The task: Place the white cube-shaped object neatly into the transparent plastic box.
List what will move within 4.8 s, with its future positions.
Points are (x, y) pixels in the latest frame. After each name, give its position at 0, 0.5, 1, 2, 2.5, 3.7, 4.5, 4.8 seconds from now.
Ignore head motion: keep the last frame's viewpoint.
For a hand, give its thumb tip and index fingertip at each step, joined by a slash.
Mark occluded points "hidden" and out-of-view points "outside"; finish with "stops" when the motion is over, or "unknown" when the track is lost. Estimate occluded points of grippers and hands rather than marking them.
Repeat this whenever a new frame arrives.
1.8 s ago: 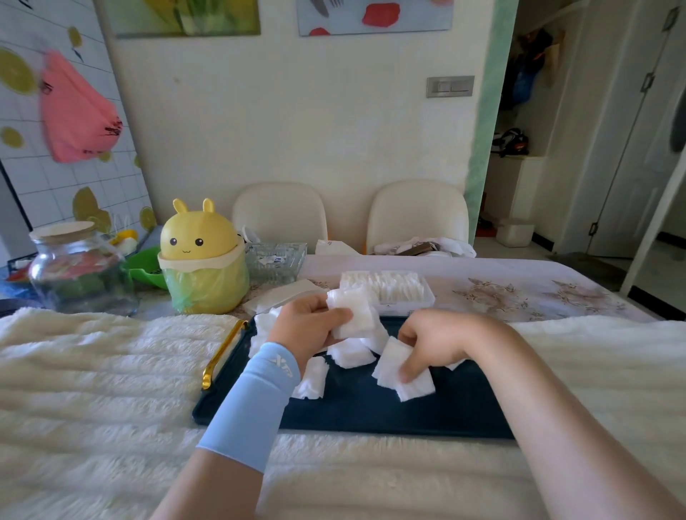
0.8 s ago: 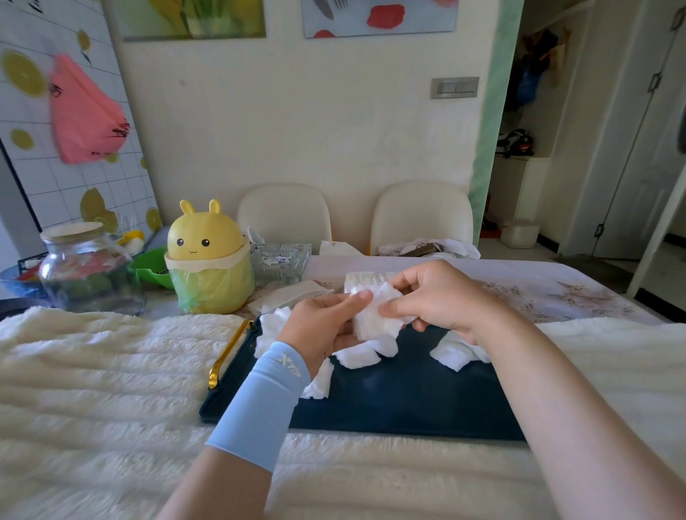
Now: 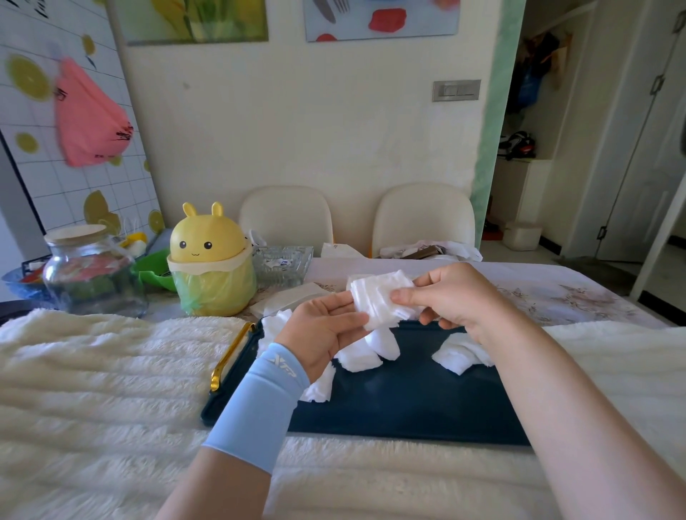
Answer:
stack of white cotton pads: (383, 298) (374, 300) (364, 293) (376, 304) (403, 246) (385, 295) hidden hidden
white cotton pad: (386, 298) (376, 299) (380, 276) (376, 302) hidden hidden hidden hidden
left hand: (366, 319)/(373, 298) (358, 300)/(375, 295) (346, 290)/(352, 295) (374, 307)/(377, 302) (390, 256)/(380, 236) (371, 301)/(371, 293) (374, 276)/(377, 279) (385, 295)/(381, 277)
right hand: (387, 293)/(405, 292) (374, 297)/(393, 301) (380, 270)/(387, 272) (378, 302)/(374, 288) (400, 243)/(401, 246) (383, 295)/(391, 303) (408, 262)/(398, 273) (394, 288)/(393, 273)

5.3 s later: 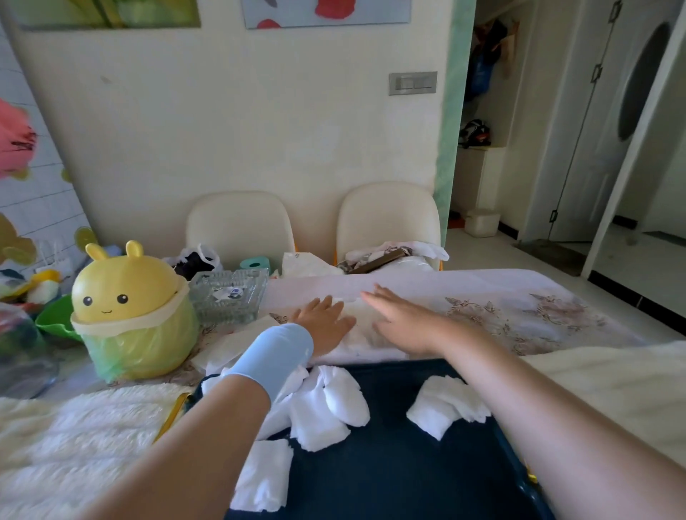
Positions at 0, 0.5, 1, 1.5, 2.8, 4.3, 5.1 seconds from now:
stack of white cotton pads: (444, 405) (438, 407) (363, 378) (350, 376) (314, 363) (280, 374) (319, 388)
left hand: (347, 318)/(338, 300) (431, 397)/(428, 381) (370, 385)/(354, 372) (343, 385)/(331, 358) (282, 365)/(280, 369) (260, 362)/(264, 376) (307, 369)/(320, 378)
right hand: (377, 320)/(361, 290) (462, 411)/(417, 373) (365, 405)/(347, 365) (377, 395)/(343, 349) (347, 345)/(344, 345) (346, 367)/(340, 358) (318, 375)/(321, 357)

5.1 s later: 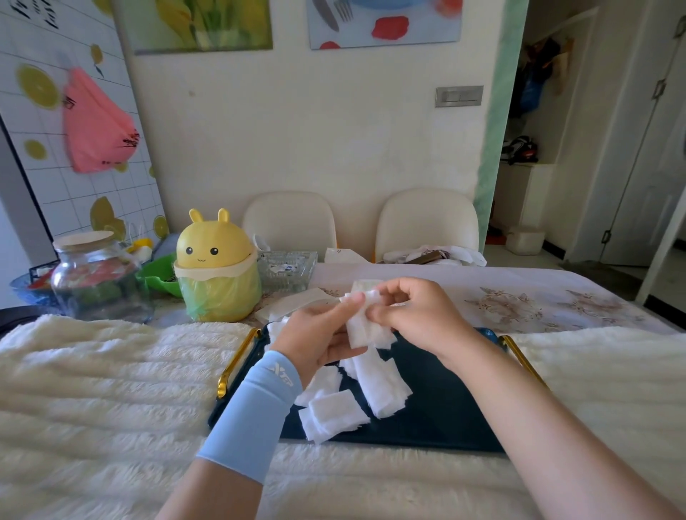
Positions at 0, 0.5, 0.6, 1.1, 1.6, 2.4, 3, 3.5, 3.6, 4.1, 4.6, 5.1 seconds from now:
stack of white cotton pads: (368, 321) (366, 317) (356, 314) (332, 309) (332, 311) (351, 321) (366, 318) (367, 317) (370, 321) (371, 321) (336, 311) (336, 312)
white cotton pad: (376, 381) (376, 381) (376, 381) (371, 369) (388, 363) (379, 298) (372, 315) (369, 313) (373, 321) (373, 321) hidden hidden
white cotton pad: hidden hidden hidden hidden hidden (383, 388) (383, 388) (383, 388) (383, 388) (383, 388) (381, 392) (375, 338)
left hand: (362, 294)/(369, 313) (361, 313)/(373, 313) (353, 314)/(359, 312) (327, 308)/(330, 306) (328, 309)/(330, 311) (351, 313)/(356, 315) (369, 333)/(373, 320) (366, 331)/(373, 321) (363, 325)/(375, 321) (367, 310)/(376, 318) (337, 317)/(336, 311) (329, 308)/(332, 309)
right hand: (368, 308)/(371, 295) (371, 304)/(367, 301) (379, 301)/(374, 299) (356, 372)/(363, 354) (377, 341)/(373, 340) (380, 295)/(374, 296) (372, 296)/(371, 290) (371, 290)/(371, 289) (369, 298)/(371, 297) (368, 297)/(372, 282) (372, 394)/(353, 364) (377, 333)/(377, 322)

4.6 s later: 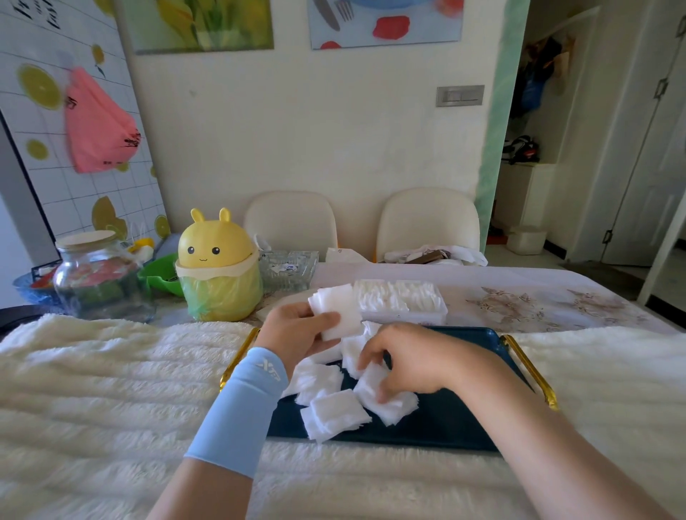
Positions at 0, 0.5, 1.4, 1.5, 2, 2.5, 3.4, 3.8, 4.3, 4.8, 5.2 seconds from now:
stack of white cotton pads: (338, 311) (337, 311) (372, 323) (374, 322) (373, 320) (360, 321) (335, 313) (366, 318) (372, 320) (412, 270) (432, 273)
white cotton pad: (383, 391) (376, 338) (378, 322) (382, 321) (377, 320) hidden hidden hidden hidden hidden hidden
white cotton pad: (338, 413) (338, 413) (338, 413) (338, 413) (338, 413) (338, 413) (370, 316) (370, 317) hidden hidden hidden
left hand: (338, 317)/(337, 311) (330, 308)/(333, 308) (356, 320)/(365, 326) (355, 318)/(363, 325) (356, 310)/(372, 317) (360, 330)/(363, 317) (330, 308)/(335, 309) (348, 309)/(362, 312) (363, 311)/(367, 311) (403, 278)/(394, 240) (412, 289)/(420, 298)
right hand: (374, 394)/(354, 363) (378, 333)/(379, 321) (375, 309)/(372, 300) (380, 306)/(377, 299) (373, 314)/(374, 292) (372, 296)/(371, 298) (371, 317)/(370, 314) (361, 311)/(369, 309) (375, 321)/(372, 289) (409, 270)/(405, 266) (435, 273)/(434, 270)

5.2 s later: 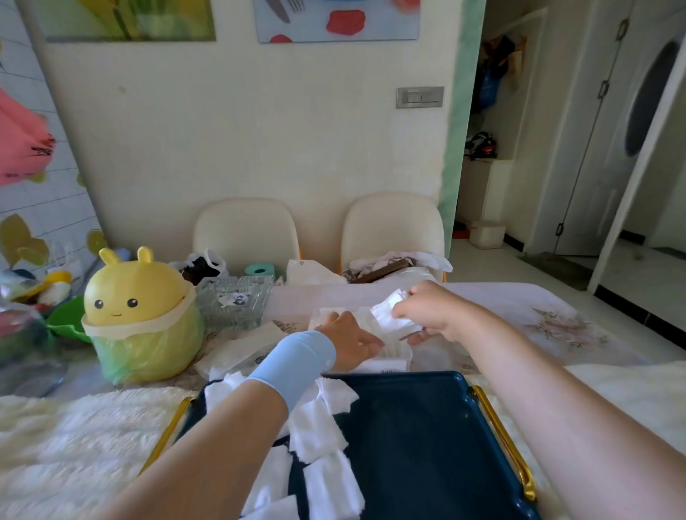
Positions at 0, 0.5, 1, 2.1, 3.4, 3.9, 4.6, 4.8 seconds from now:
stack of white cotton pads: (394, 315) (374, 332) (369, 347) hidden hidden hidden hidden hidden
stack of white cotton pads: (273, 510) (273, 510) (273, 510) (273, 510) (273, 510) (273, 510) (340, 405) (334, 416)
left hand: (372, 336)/(383, 342) (361, 345)/(352, 341) (355, 352)/(356, 341) (356, 337)/(351, 313) (326, 433)/(318, 385) (304, 472)/(297, 474) (326, 386)/(328, 399) (317, 408)/(316, 411)
right hand: (397, 315)/(396, 311) (366, 340)/(377, 332) (361, 337)/(373, 346) (368, 339)/(370, 315) (335, 415)/(328, 425) (340, 497)/(315, 485) (327, 420)/(334, 417) (325, 408)/(342, 415)

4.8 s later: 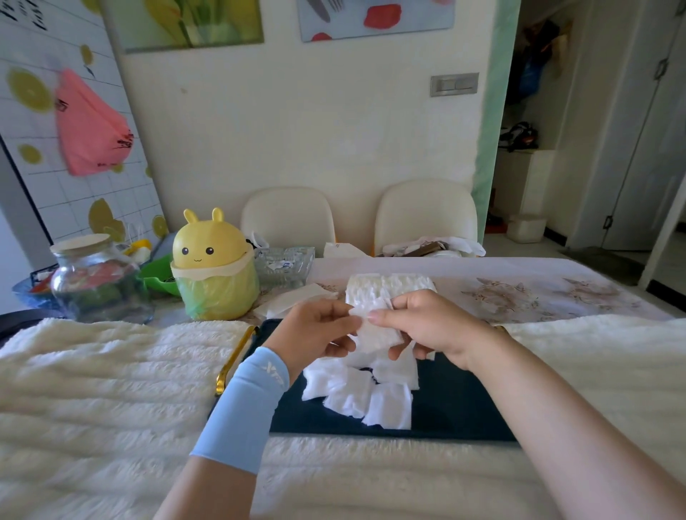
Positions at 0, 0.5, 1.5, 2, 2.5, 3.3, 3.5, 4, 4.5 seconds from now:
stack of white cotton pads: (373, 330) (334, 325) (359, 351) (366, 342) (329, 323) (310, 310) (328, 314) (350, 316) (356, 320)
white cotton pad: (389, 405) (389, 405) (371, 321) (369, 340) hidden hidden hidden hidden hidden
white cotton pad: hidden hidden (347, 395) (347, 395) (347, 395) (357, 305) (360, 311) (352, 315) (354, 321)
left hand: (359, 322)/(359, 324) (328, 318)/(331, 318) (354, 327)/(362, 329) (355, 316)/(367, 329) (327, 336)/(328, 317) (305, 312)/(305, 304) (324, 314)/(329, 311) (342, 314)/(354, 312) (353, 321)/(360, 316)
right hand: (367, 319)/(380, 331) (375, 377)/(375, 369) (382, 333)/(375, 329) (373, 336)/(377, 335) (359, 312)/(359, 304) (358, 295)/(351, 306) (356, 309)/(351, 307) (347, 309)/(351, 305) (352, 300)/(362, 289)

